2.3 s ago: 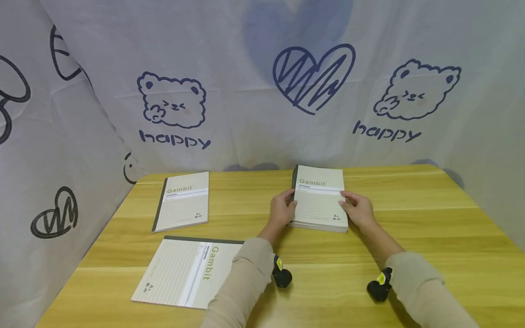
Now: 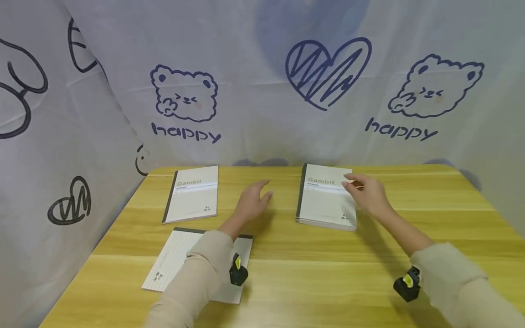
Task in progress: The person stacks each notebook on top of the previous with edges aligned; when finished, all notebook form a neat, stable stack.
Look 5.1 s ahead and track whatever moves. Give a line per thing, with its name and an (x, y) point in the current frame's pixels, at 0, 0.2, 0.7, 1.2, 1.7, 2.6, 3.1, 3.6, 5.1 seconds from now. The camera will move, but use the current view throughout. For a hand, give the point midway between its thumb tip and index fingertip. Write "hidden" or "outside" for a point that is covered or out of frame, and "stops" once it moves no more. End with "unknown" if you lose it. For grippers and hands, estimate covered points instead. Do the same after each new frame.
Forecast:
cream Gambit notebook: (199, 265) (199, 265) (199, 265) (199, 265) (201, 266) (203, 265) (203, 264) (204, 263) (227, 252)
left hand: (270, 185) (256, 185) (231, 194) (216, 207) (214, 222) (218, 232) (217, 233) (218, 232) (217, 224)
right hand: (338, 179) (325, 175) (292, 181) (260, 205) (238, 243) (234, 272) (229, 285) (235, 280) (266, 233)

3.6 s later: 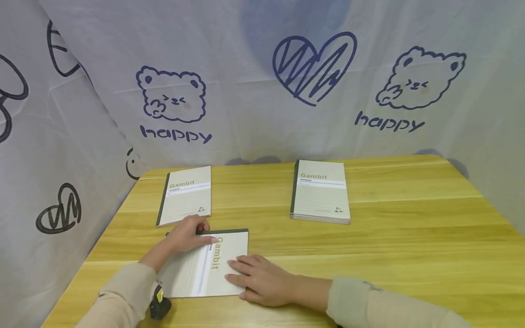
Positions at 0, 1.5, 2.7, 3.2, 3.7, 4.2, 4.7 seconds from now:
cream Gambit notebook: (199, 264) (222, 252) (249, 214) (263, 205) (283, 210) (304, 201) (317, 192)
left hand: (213, 233) (212, 224) (230, 195) (239, 192) (255, 203) (272, 196) (286, 190)
right hand: (232, 279) (261, 230) (273, 218) (286, 208) (305, 207) (323, 196) (336, 189)

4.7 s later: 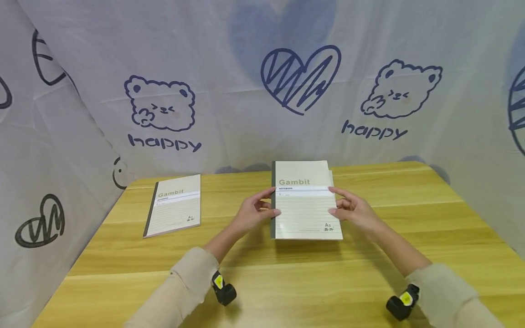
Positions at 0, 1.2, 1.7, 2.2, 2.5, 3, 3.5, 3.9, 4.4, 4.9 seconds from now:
left hand: (275, 198) (283, 190) (284, 190) (285, 191) (285, 191) (284, 192) (285, 197) (283, 201) (283, 202) (269, 200)

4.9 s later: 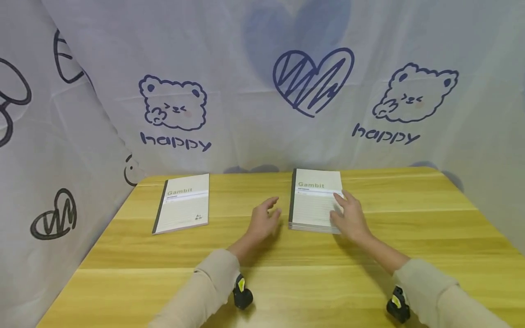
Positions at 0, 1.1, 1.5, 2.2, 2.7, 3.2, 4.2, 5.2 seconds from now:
cream Gambit notebook: (183, 203) (183, 203) (184, 202) (187, 204) (197, 206) (215, 208) (226, 212) (239, 221)
left hand: (277, 201) (203, 216) (195, 224) (201, 226) (211, 231) (227, 233) (208, 224) (216, 228)
right hand: (329, 200) (260, 212) (247, 218) (228, 220) (226, 228) (234, 233) (248, 241) (264, 248)

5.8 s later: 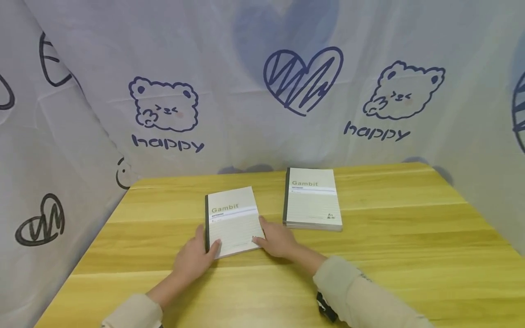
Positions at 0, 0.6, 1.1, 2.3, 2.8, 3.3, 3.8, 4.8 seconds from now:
cream Gambit notebook: (234, 220) (234, 220) (236, 217) (262, 213) (291, 203) (305, 193) (312, 191) (313, 194)
left hand: (212, 230) (217, 231) (214, 228) (238, 225) (264, 213) (278, 202) (285, 197) (288, 200)
right hand: (256, 223) (251, 229) (258, 224) (285, 217) (312, 212) (326, 204) stops

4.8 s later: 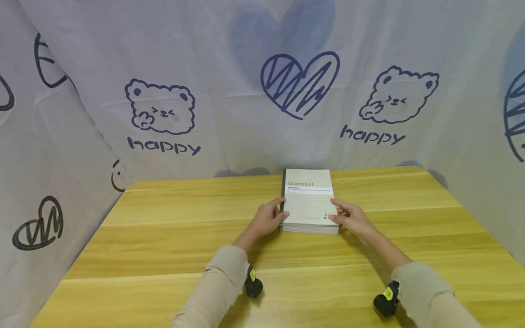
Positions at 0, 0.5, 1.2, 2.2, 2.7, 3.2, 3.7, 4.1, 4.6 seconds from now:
cream Gambit notebook: (309, 197) (309, 197) (309, 197) (309, 197) (307, 199) (302, 201) (295, 205) (288, 208) (283, 213)
stack of notebooks: (309, 231) (309, 231) (309, 231) (310, 229) (310, 232) (305, 233) (296, 242) (287, 245) (281, 254)
left hand: (284, 203) (284, 204) (281, 205) (280, 207) (280, 209) (278, 213) (270, 218) (263, 222) (259, 228)
right hand: (325, 204) (325, 205) (324, 207) (325, 209) (326, 210) (323, 212) (315, 217) unknown

